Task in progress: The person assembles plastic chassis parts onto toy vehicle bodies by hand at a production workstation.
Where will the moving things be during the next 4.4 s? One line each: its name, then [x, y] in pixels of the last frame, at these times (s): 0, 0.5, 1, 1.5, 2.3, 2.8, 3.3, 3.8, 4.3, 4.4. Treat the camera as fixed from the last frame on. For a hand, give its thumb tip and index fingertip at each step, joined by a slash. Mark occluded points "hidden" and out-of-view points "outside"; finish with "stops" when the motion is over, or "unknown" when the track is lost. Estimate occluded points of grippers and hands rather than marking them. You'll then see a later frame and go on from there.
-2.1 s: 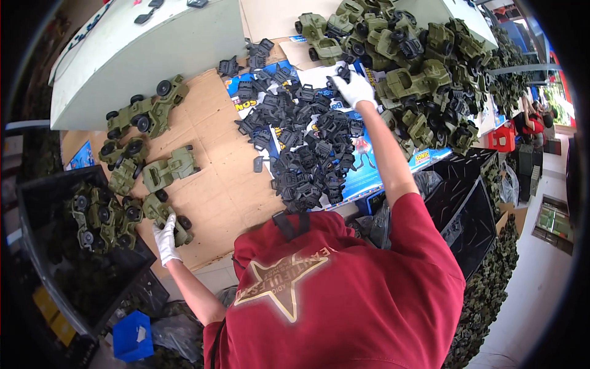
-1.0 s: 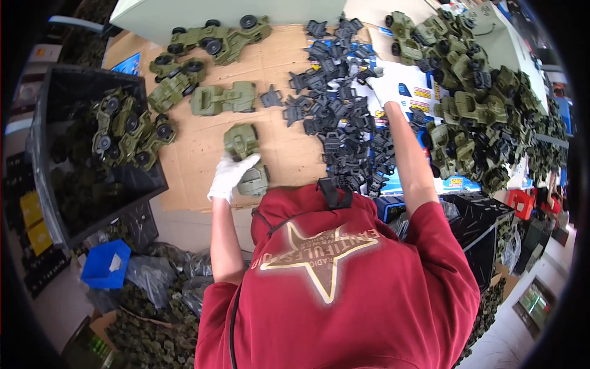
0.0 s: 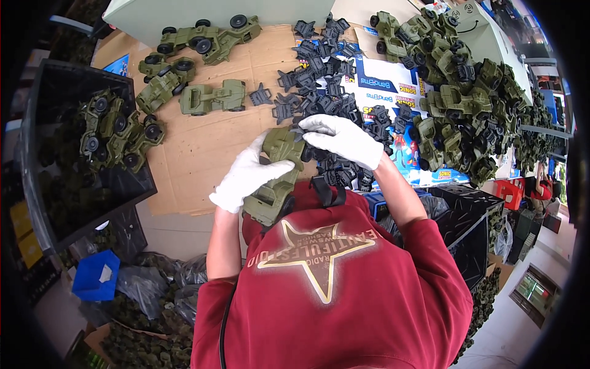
olive green toy jeep: [276, 175] [285, 177] [285, 177] [292, 166] [402, 89] stops
olive green toy jeep: [213, 98] [213, 98] [213, 98] [213, 98] [215, 95] [230, 147] [271, 164] [278, 169] [282, 171] [282, 172]
black plastic chassis part: [301, 130] [306, 126] [306, 124] [286, 117] hidden hidden hidden hidden hidden hidden
black plastic chassis part: [289, 78] [289, 78] [289, 78] [289, 78] [289, 78] [289, 79] [282, 102] [297, 118] stops
left hand: [289, 165]/[274, 134] [301, 167]/[293, 135] [301, 165]/[291, 131] [287, 136]/[280, 112] [211, 112]/[209, 82] [240, 140]/[218, 121] [281, 160]/[266, 120] [292, 159]/[287, 127] unknown
right hand: [307, 138]/[300, 126] [322, 132]/[305, 121] [323, 128]/[306, 119] [299, 136]/[295, 110] [402, 62]/[412, 56] [297, 82]/[309, 71] [284, 110]/[284, 98] [308, 123]/[293, 110] [313, 121]/[298, 115] [313, 121]/[298, 114]

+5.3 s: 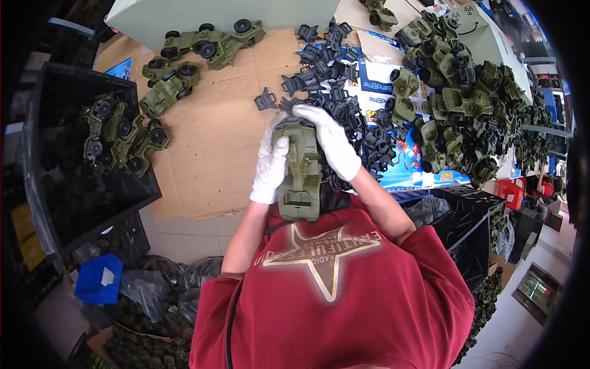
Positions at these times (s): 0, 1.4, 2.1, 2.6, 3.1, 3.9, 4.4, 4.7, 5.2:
olive green toy jeep: [299, 170] [409, 91] [409, 91] [409, 91] [409, 91] [409, 91] [409, 91] hidden hidden
olive green toy jeep: [232, 43] [239, 79] [250, 176] [262, 173] [270, 177] [290, 171] [298, 156] [380, 103] [368, 90]
black plastic chassis part: [265, 100] [266, 97] [253, 120] [283, 119] [290, 124] [285, 128] [290, 112] hidden hidden
left hand: [287, 141]/[284, 115] [228, 100]/[228, 72] [262, 166]/[223, 142] [280, 160]/[266, 128] [289, 162]/[273, 130] [289, 140]/[283, 122] [289, 137]/[273, 107] [263, 109]/[245, 93] [184, 96]/[161, 82]
right hand: [306, 135]/[298, 112] [266, 106]/[264, 98] [259, 129]/[256, 113] [298, 116]/[283, 112] [306, 124]/[287, 119] [294, 135]/[291, 124] [297, 128]/[289, 119] [400, 75]/[385, 79] [373, 82]/[379, 72]

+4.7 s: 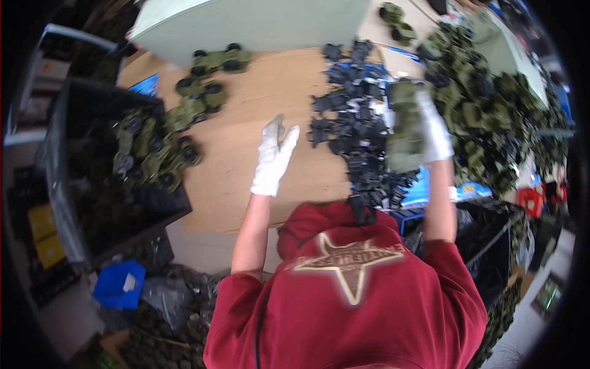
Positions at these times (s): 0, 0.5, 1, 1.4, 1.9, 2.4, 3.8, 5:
olive green toy jeep: [406, 125] [394, 111] [381, 97] stops
olive green toy jeep: [186, 114] [193, 116] [287, 159] [271, 181] [270, 196] [297, 201] [320, 189] [426, 79]
olive green toy jeep: [201, 91] [201, 91] [201, 91] [201, 91] [201, 91] [201, 91] [201, 91] [219, 102]
black plastic chassis part: [321, 125] [321, 125] [319, 139] [311, 177] [303, 152] [313, 150] [308, 145] hidden
left hand: [294, 130]/[275, 114] [214, 116]/[190, 102] [288, 171]/[282, 126] [283, 184]/[258, 165] [279, 193]/[270, 169] [306, 196]/[302, 173] [313, 173]/[298, 139] [246, 114]/[221, 92]
right hand: [422, 94]/[408, 97] [397, 101]/[403, 91] [322, 130]/[319, 122] [309, 169]/[305, 161] [305, 164]/[302, 144] [325, 154]/[308, 145] [316, 161]/[310, 137] [360, 128]/[360, 113]

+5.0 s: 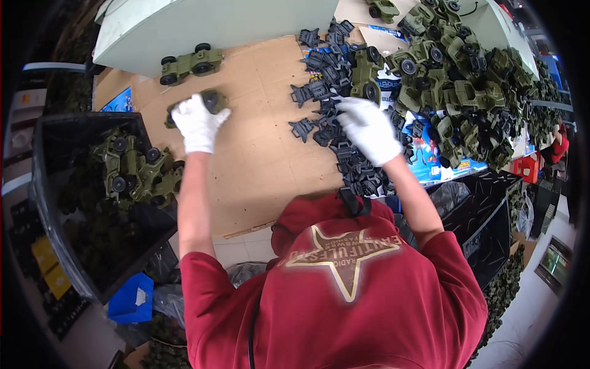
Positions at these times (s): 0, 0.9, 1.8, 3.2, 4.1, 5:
olive green toy jeep: [196, 108] [269, 178] [293, 207] [422, 98] hidden hidden
olive green toy jeep: [191, 65] [191, 65] [191, 65] [191, 65] [218, 119] [252, 181]
black plastic chassis part: [301, 129] [303, 152] [302, 151] hidden hidden hidden
black plastic chassis part: hidden hidden hidden hidden [318, 89] [292, 149]
left hand: [227, 115]/[198, 96] [280, 177]/[253, 149] [304, 193]/[295, 170] [257, 115]/[254, 107] [217, 122]/[214, 113] [255, 194]/[245, 173]
right hand: [347, 117]/[346, 102] [303, 159]/[297, 138] [316, 157]/[300, 142] [444, 66]/[444, 62] [319, 92]/[313, 89] [297, 153]/[286, 144]

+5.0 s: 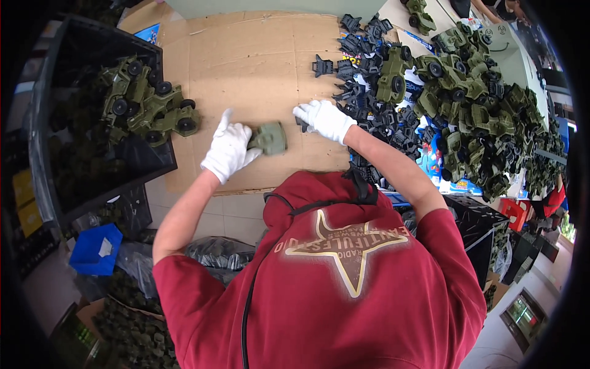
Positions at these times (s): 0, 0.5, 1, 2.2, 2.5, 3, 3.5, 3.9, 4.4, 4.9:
olive green toy jeep: [255, 140] [290, 152] [303, 157] [343, 162] [336, 131] [481, 176] hidden hidden hidden hidden
olive green toy jeep: [171, 125] [171, 125] [171, 125] [171, 125] [171, 125] [171, 125] [171, 125] [189, 122] [273, 126] [232, 135]
olive green toy jeep: [149, 103] [149, 103] [149, 103] [149, 103] [149, 103] [149, 103] [149, 103] [149, 103] [192, 83] [220, 63]
black plastic chassis part: [302, 120] [322, 108] [330, 112] [340, 118] [315, 84] hidden hidden hidden hidden hidden
black plastic chassis part: hidden hidden hidden hidden hidden hidden hidden [344, 90] [337, 86] [302, 109]
left hand: [254, 155]/[249, 132] [302, 152]/[291, 136] [317, 156]/[305, 143] [332, 132]/[323, 108] [316, 96]/[304, 78] [253, 124]/[247, 118] [223, 104]/[202, 98] [210, 119]/[193, 116] [230, 139]/[244, 129] [216, 115]/[199, 126]
right hand: [307, 125]/[298, 113] [328, 115]/[322, 100] [340, 120]/[326, 105] [337, 128]/[340, 112] [336, 144]/[341, 111] [485, 182]/[480, 170] [523, 139]/[520, 128] [359, 144]/[359, 132] [337, 97]/[336, 90] [303, 105]/[300, 95]

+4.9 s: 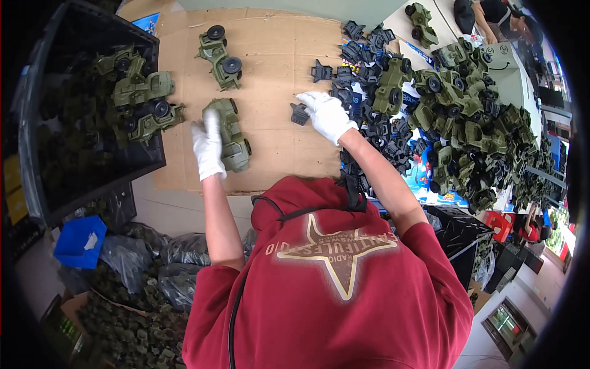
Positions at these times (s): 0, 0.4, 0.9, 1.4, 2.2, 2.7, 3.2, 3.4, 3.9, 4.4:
olive green toy jeep: [227, 135] [237, 140] [291, 162] [298, 162] [325, 167] [319, 151] [482, 115] stops
olive green toy jeep: [219, 58] [219, 58] [219, 58] [219, 58] [219, 58] [219, 58] [219, 58] [212, 65] [245, 116] [285, 149]
black plastic chassis part: [300, 113] [300, 117] [315, 109] [319, 114] [323, 117] [305, 103] hidden hidden hidden hidden
black plastic chassis part: [321, 71] [321, 71] [321, 71] [321, 71] [321, 71] [321, 71] [321, 71] [321, 71] [314, 76] [334, 115]
left hand: [213, 112]/[193, 122] [248, 134]/[233, 124] [299, 155]/[293, 131] [309, 158]/[302, 137] [326, 143]/[307, 109] [302, 110]/[301, 100] [230, 62]/[205, 61] [221, 53]/[207, 61] [264, 125]/[223, 99] [299, 157]/[290, 112]
right hand: [300, 110]/[298, 99] [292, 128]/[306, 112] [325, 116]/[313, 101] [333, 121]/[315, 107] [335, 118]/[319, 109] [320, 138]/[331, 112] [496, 137]/[503, 135] [480, 117]/[495, 117] [312, 85]/[311, 62] [332, 95]/[321, 112]

